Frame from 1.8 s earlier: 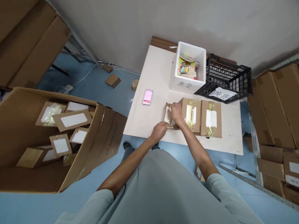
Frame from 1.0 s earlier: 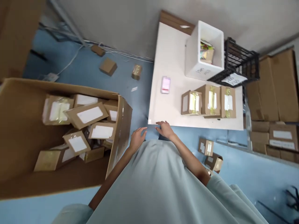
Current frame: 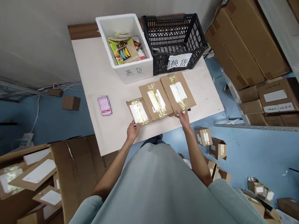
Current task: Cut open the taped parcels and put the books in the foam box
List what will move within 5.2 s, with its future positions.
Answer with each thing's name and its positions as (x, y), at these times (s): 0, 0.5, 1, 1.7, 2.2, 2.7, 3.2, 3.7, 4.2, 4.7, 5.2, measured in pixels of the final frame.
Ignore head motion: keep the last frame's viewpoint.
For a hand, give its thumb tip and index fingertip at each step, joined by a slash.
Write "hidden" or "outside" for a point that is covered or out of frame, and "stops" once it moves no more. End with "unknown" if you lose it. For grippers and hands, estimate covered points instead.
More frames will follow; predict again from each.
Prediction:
small taped cardboard parcel: (139, 112) (153, 91) (155, 88) (158, 97) (149, 120) (149, 127) (154, 121) (156, 120) (159, 118) (160, 120) (171, 117)
left hand: (141, 122)/(139, 120) (153, 102)/(151, 101) (156, 98)/(153, 96) (159, 111)/(158, 114) (140, 128)/(138, 125) (142, 139)/(140, 128) (143, 126)/(142, 123) (145, 128)/(146, 129) (148, 125)/(145, 122) (152, 126)/(149, 124) (175, 128)/(174, 119)
right hand: (177, 110)/(181, 105) (179, 100)/(181, 101) (184, 98)/(183, 99) (160, 94)/(155, 89) (162, 112)/(162, 112) (157, 134)/(161, 121) (165, 116)/(167, 115) (171, 124)/(169, 123) (172, 114)/(170, 113) (171, 117)/(171, 117) (183, 112)/(185, 118)

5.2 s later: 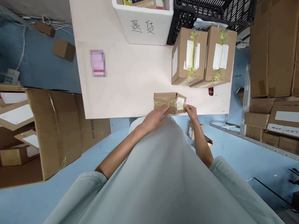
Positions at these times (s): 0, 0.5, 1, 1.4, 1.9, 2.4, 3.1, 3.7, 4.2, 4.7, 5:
small taped cardboard parcel: (170, 103) (158, 102) (146, 103) (159, 104) (156, 101) (154, 95) (145, 83) (139, 94) (138, 96) stops
red and black utility knife: (211, 91) (211, 91) (211, 91) (211, 91) (211, 91) (211, 91) (211, 91) (211, 91) (211, 91) (211, 91) (210, 80)
medium taped cardboard parcel: (190, 57) (190, 57) (190, 57) (190, 57) (190, 57) (190, 57) (190, 57) (190, 57) (190, 57) (180, 57) (177, 56)
large taped cardboard parcel: (220, 56) (220, 56) (220, 56) (220, 56) (220, 56) (220, 56) (220, 56) (220, 56) (220, 56) (210, 57) (210, 52)
left hand: (171, 117)/(172, 107) (145, 101)/(142, 101) (132, 104)/(130, 104) (146, 107)/(144, 106) (143, 112)/(141, 112) (140, 105)/(137, 103) (113, 98)/(114, 99) (120, 95)/(119, 93) (160, 80)/(153, 71) (177, 72)/(169, 71) (175, 70)/(166, 71)
right hand: (185, 103)/(185, 109) (172, 103)/(171, 104) (152, 104)/(152, 105) (174, 103)/(175, 105) (170, 110)/(172, 111) (164, 109)/(168, 108) (161, 103)/(163, 105) (155, 98)/(157, 101) (217, 79)/(224, 74) (212, 78)/(212, 73) (219, 75)/(208, 76)

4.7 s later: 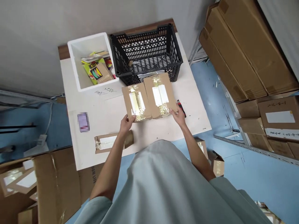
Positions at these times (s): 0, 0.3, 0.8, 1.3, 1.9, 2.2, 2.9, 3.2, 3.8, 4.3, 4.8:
small taped cardboard parcel: (114, 141) (114, 141) (118, 141) (120, 140) (121, 140) (121, 141) (122, 140) (124, 139) stops
red and black utility knife: (181, 108) (179, 104) (181, 114) (152, 136) (119, 141) (118, 142) (130, 140) (140, 139) (140, 137) stops
left hand: (137, 115)/(133, 114) (135, 114)/(131, 115) (103, 136)/(101, 135) (100, 145)/(101, 144) (101, 146)/(104, 144) (102, 146)/(105, 144) (102, 146)/(104, 143) (103, 145)/(106, 143) (106, 147)/(107, 146) (107, 144)/(107, 145) (108, 144)/(108, 145)
right hand: (171, 108)/(172, 102) (178, 103)/(173, 104) (179, 118)/(182, 113) (140, 141)/(147, 140) (103, 148)/(109, 142) (100, 149)/(109, 143) (117, 146)/(122, 143) (129, 147)/(134, 142) (137, 142)/(137, 139) (135, 139)/(137, 136) (139, 141)/(137, 138)

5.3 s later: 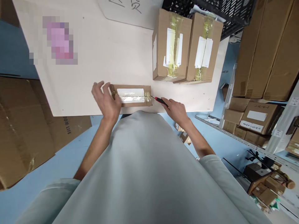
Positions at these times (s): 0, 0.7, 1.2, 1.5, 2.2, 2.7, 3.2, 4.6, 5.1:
small taped cardboard parcel: (131, 96) (131, 95) (131, 95) (131, 95) (137, 99) (138, 97) (137, 98) (125, 94) (126, 95)
red and black utility knife: (160, 101) (153, 101) (159, 100) (163, 99) (147, 100) (129, 110) (123, 108) (146, 106) (146, 104)
left hand: (121, 92)/(113, 84) (146, 95)/(152, 87) (151, 102)/(151, 84) (151, 105)/(150, 80) (126, 94)/(129, 89) (128, 93)/(127, 89) (128, 93)/(127, 90) (139, 97)/(143, 97) (138, 96)/(143, 97)
right hand: (163, 104)/(162, 99) (156, 107)/(155, 98) (159, 105)/(161, 97) (163, 103)/(165, 96) (146, 106)/(148, 94) (130, 115)/(131, 102) (125, 122)/(125, 104) (147, 113)/(150, 101) (146, 115)/(148, 101)

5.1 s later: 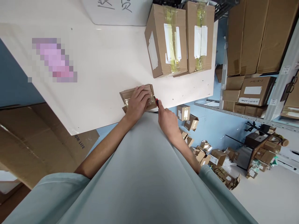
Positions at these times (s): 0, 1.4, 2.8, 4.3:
small taped cardboard parcel: (138, 99) (138, 99) (143, 96) (141, 92)
red and black utility knife: (157, 103) (160, 96) (166, 92) (159, 94)
left hand: (149, 98)/(153, 97) (127, 105)/(115, 97) (128, 101)/(126, 95) (134, 103)/(134, 99)
right hand: (161, 112)/(159, 99) (159, 98)/(161, 97) (171, 94)/(168, 91) (161, 96)/(155, 94)

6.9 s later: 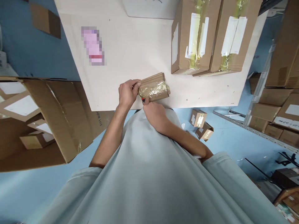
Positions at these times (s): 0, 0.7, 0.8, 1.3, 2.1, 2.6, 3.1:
red and black utility knife: (144, 100) (176, 94) (180, 91) (173, 87) (172, 87) (174, 90) (186, 92)
left hand: (141, 82)/(142, 82) (154, 84)/(153, 76) (164, 86)/(165, 81) (167, 88)/(169, 85) (166, 88)/(168, 85) (167, 91)/(168, 88) (155, 93)/(155, 83)
right hand: (152, 110)/(148, 104) (178, 98)/(176, 91) (182, 95)/(179, 88) (175, 96)/(174, 83) (177, 98)/(175, 86) (179, 102)/(176, 91) (187, 98)/(187, 89)

